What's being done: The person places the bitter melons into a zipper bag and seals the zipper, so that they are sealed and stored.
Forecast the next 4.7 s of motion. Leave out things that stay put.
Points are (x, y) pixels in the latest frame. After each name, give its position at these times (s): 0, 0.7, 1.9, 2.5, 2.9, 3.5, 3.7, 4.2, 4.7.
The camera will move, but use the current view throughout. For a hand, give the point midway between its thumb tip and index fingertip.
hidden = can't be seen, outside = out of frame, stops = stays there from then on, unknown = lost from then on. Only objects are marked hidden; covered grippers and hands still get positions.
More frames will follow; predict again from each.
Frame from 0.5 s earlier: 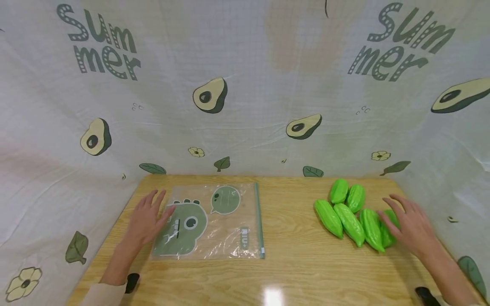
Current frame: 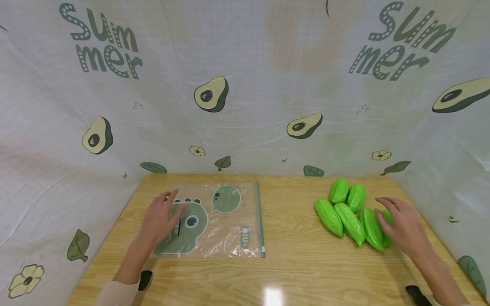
left hand: (179, 200) (195, 200) (222, 199) (233, 199) (240, 199) (249, 200) (253, 201) (259, 205) (262, 209)
right hand: (382, 206) (368, 208) (340, 212) (326, 210) (316, 209) (305, 210) (302, 210) (293, 210) (287, 213)

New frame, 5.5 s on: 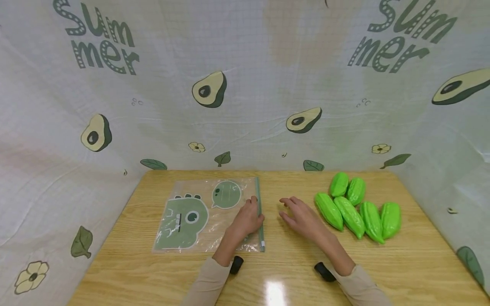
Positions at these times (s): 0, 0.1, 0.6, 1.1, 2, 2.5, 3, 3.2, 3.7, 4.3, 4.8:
clear zipper bag with green dinosaur print: (213, 214) (213, 214) (214, 212) (218, 212) (222, 210) (224, 209) (226, 208) stops
right hand: (282, 210) (283, 210) (279, 213) (273, 213) (271, 212) (272, 210) (275, 209) (276, 209) (275, 210) stops

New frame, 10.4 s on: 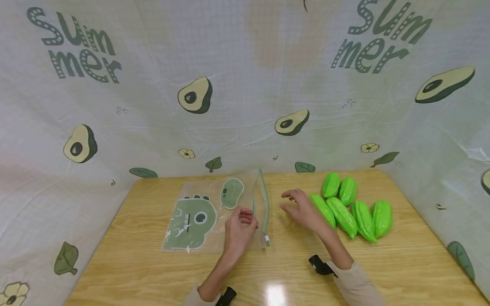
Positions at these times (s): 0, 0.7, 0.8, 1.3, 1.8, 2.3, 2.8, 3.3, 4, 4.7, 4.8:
green bitter melon: (324, 211) (324, 211) (324, 211) (324, 211) (321, 210) (320, 211) (319, 211) (319, 212) (316, 213) (311, 211) (310, 210)
right hand: (284, 204) (301, 198) (303, 199) (312, 202) (317, 206) (318, 208) (318, 210) (318, 211) (315, 210) (312, 206) (311, 205)

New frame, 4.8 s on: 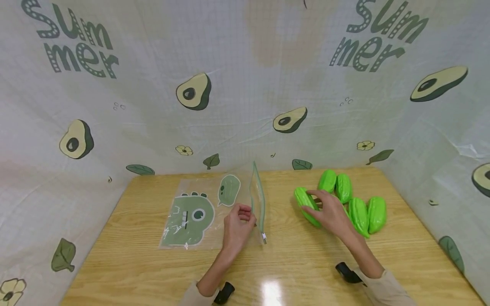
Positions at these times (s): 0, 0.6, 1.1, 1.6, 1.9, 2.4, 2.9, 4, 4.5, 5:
green bitter melon: (308, 207) (301, 201) (292, 197) (282, 195) (275, 195) (269, 196) (265, 195) (263, 201) (262, 204) (259, 205)
right hand: (308, 201) (301, 197) (292, 194) (282, 191) (275, 191) (269, 190) (266, 190) (263, 196) (263, 200) (263, 205)

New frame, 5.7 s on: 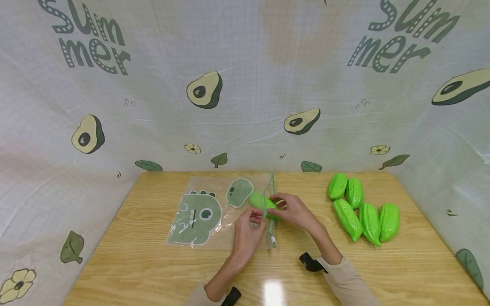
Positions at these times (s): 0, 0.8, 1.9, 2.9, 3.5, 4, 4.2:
green bitter melon: (265, 206) (261, 203) (255, 200) (249, 200) (246, 202) (243, 204) (242, 204)
right hand: (270, 208) (269, 207) (265, 206) (261, 205) (260, 205) (256, 206) (255, 206)

